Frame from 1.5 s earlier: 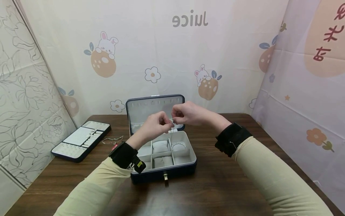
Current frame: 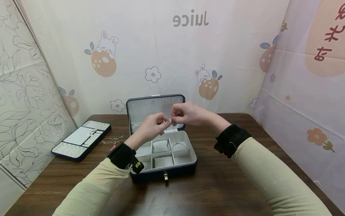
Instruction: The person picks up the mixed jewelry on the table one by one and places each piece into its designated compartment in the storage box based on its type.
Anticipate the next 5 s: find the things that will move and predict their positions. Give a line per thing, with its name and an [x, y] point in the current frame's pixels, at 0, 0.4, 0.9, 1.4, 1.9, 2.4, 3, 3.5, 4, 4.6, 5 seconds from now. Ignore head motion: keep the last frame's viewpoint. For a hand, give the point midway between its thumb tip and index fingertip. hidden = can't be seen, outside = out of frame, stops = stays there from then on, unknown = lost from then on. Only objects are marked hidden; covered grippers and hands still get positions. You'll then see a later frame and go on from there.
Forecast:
thin silver necklace: [167, 133] [165, 135] [164, 134] [163, 135] [161, 134] [161, 131] [161, 128] [162, 127] [163, 126] [164, 124] [165, 120]
left hand: [175, 124] [175, 122] [174, 122] [172, 120] [171, 118] [168, 116] [164, 114] [163, 112] [162, 111] [163, 108] [164, 105]
right hand: [179, 120] [178, 120] [177, 121] [173, 120] [169, 122] [171, 124] [171, 114] [174, 113] [175, 110] [176, 108] [177, 106]

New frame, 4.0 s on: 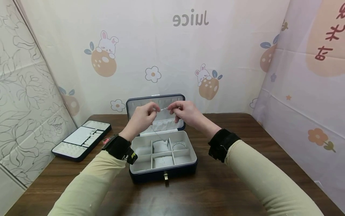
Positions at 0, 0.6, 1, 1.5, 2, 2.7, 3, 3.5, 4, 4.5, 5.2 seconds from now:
thin silver necklace: [163, 126] [164, 123] [165, 120] [166, 119] [166, 120] stops
left hand: [162, 111] [163, 108] [164, 105] [166, 104] [166, 107] [168, 114] [172, 117] [175, 122] [177, 123] [174, 121] [164, 122]
right hand: [175, 110] [176, 108] [177, 105] [178, 105] [178, 110] [177, 113] [176, 120] [175, 129] [174, 135] [175, 141] [177, 142]

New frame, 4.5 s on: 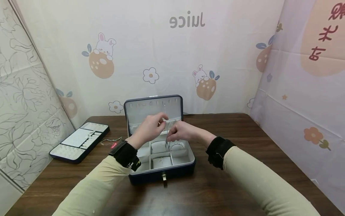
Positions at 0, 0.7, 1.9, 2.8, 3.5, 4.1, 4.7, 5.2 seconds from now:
thin silver necklace: [167, 125] [165, 122] [164, 121] [164, 119] [164, 117] [164, 116] [164, 113] [164, 113]
left hand: [172, 122] [162, 123] [166, 131] [166, 135] [165, 139] [166, 139] unknown
right hand: [173, 141] [175, 143] [172, 138] [169, 127] [168, 119] [171, 120] stops

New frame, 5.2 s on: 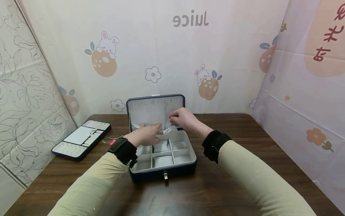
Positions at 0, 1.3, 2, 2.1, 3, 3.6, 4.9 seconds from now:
left hand: [167, 137] [165, 132] [165, 129] [164, 129] [159, 130] [149, 122] [127, 128]
right hand: [175, 119] [187, 125] [190, 133] [190, 134] [192, 136] stops

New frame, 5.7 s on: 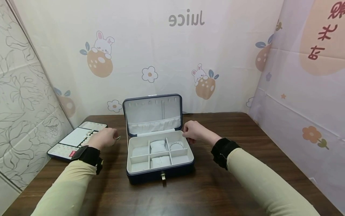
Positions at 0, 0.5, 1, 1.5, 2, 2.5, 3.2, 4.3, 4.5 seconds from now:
beaded metal chain necklace: [117, 139] [118, 138] [118, 138] [118, 142] [117, 143] [117, 144] [115, 147] hidden hidden
left hand: [120, 139] [118, 144] [117, 145] [118, 146] [117, 148] [116, 147] [122, 142] [126, 138] [127, 137]

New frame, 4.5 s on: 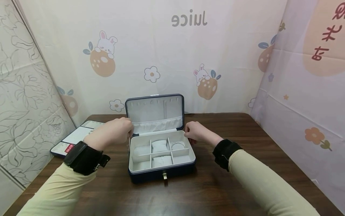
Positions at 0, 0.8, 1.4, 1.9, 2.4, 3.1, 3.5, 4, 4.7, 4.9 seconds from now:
beaded metal chain necklace: [129, 144] [135, 138] [147, 137] [155, 139] [159, 143] stops
left hand: [129, 136] [138, 126] [153, 126] [162, 130] [163, 132] [163, 132] [161, 131] [160, 130] [157, 135] [156, 135]
right hand: [192, 137] [183, 130] [167, 133] [164, 134] [163, 139] [167, 136] [170, 136] [171, 133] [170, 128] [170, 128]

